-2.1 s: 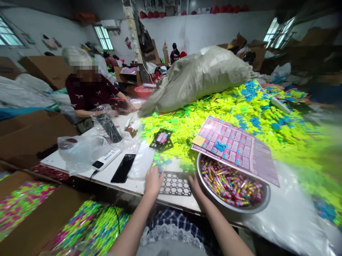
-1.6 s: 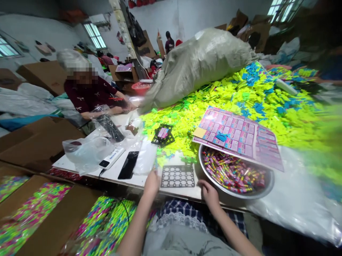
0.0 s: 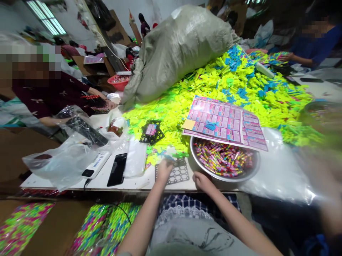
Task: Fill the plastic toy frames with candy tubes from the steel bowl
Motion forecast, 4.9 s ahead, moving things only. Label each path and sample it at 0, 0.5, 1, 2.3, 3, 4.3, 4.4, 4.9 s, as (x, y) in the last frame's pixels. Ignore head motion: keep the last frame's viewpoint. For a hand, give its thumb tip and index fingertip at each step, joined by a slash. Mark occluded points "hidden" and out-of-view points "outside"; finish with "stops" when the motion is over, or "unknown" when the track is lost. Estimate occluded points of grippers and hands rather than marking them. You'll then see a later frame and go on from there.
black perforated plastic rack: (175, 171) (175, 171) (175, 171) (174, 175) (177, 175) (176, 184) stops
left hand: (172, 163)/(172, 162) (173, 163)/(174, 163) (148, 171)/(149, 166) (164, 166)/(164, 166) (169, 165)/(169, 164) (160, 167)/(159, 165) (162, 167)/(161, 165) (165, 168)/(165, 167)
right hand: (197, 180)/(196, 182) (197, 180)/(195, 182) (198, 180)/(195, 182) (189, 181)/(183, 178) (191, 183)/(185, 179) (194, 185)/(188, 181) stops

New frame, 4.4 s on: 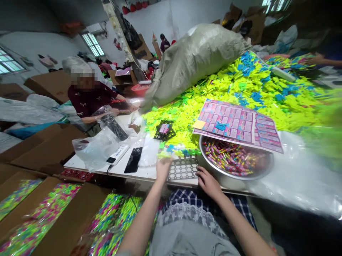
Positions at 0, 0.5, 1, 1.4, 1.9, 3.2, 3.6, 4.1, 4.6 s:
left hand: (172, 159)/(172, 158) (175, 161)/(175, 161) (175, 162)/(175, 160) (168, 160)/(167, 155) (160, 154)/(159, 153) (159, 156)/(162, 152) (165, 160)/(163, 159) (170, 161)/(169, 160) (169, 162)/(170, 162)

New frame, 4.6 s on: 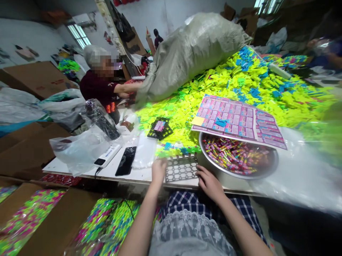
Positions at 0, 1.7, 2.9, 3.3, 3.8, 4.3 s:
yellow-green plastic toy frame: hidden (135, 145) (196, 157) (197, 156) (193, 156) (193, 155)
left hand: (166, 162)/(167, 161) (139, 152)/(143, 153) (183, 188)/(185, 175) (186, 190)/(186, 177) stops
right hand: (202, 180)/(195, 175) (198, 179)/(192, 175) (191, 161)/(192, 159) (192, 160)/(194, 159) (191, 161)/(192, 159) (192, 161)/(190, 159)

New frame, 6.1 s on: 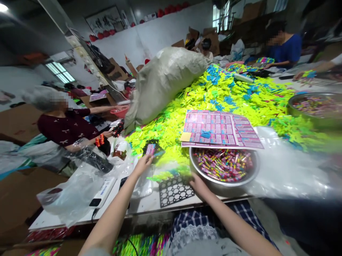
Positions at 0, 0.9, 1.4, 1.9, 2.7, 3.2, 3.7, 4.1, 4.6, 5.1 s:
blue plastic toy frame: (158, 154) (173, 183) (179, 178) (182, 175) stops
neon yellow plastic toy frame: hidden hidden hidden hidden hidden hidden hidden hidden (171, 149) (188, 164)
left hand: (155, 158)/(155, 158) (179, 186)/(179, 185) (183, 182)/(184, 181) (184, 182)/(184, 182) (181, 185)/(183, 183) (169, 155)/(171, 151) unknown
right hand: (191, 182)/(186, 174) (189, 181)/(187, 175) (190, 178)/(186, 174) (189, 180)/(187, 175) (190, 180)/(186, 175) (199, 195)/(194, 189) (213, 176)/(209, 172) (210, 175)/(213, 177) (211, 165)/(209, 165) (199, 178)/(201, 174)

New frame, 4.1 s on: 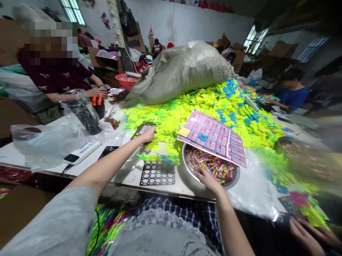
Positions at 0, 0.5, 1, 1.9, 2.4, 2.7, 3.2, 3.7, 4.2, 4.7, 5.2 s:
neon yellow plastic toy frame: hidden (171, 136) (185, 154) (178, 181) (171, 181) (178, 188) (177, 199) (172, 198) (175, 204) (175, 205) (173, 191)
pink candy tube with red cap: hidden hidden hidden hidden (192, 176) (187, 194) (193, 209) (185, 209) (184, 213) (184, 216) hidden
left hand: (154, 137)/(158, 126) (171, 139)/(171, 135) (186, 158)/(185, 153) (185, 187)/(184, 179) (177, 186)/(174, 178) (183, 193)/(180, 182) (181, 201)/(179, 193) (175, 197)/(178, 197) (177, 203)/(181, 205) (182, 210)/(181, 214) (175, 208)/(174, 202)
right hand: (194, 171)/(195, 174) (201, 163)/(197, 163) (190, 169)/(191, 166) (201, 162)/(198, 157) (194, 177)/(196, 176) (188, 198)/(185, 194) (187, 207)/(185, 202) (185, 212)/(179, 213) (181, 219)/(178, 214) (182, 220)/(177, 219) (180, 198)/(178, 204)

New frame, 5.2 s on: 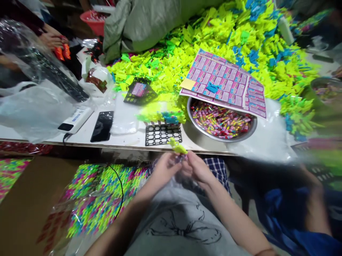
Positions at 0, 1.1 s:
left hand: (182, 162)/(180, 158) (165, 128)/(165, 130)
right hand: (186, 153)/(184, 159) (181, 138)/(179, 140)

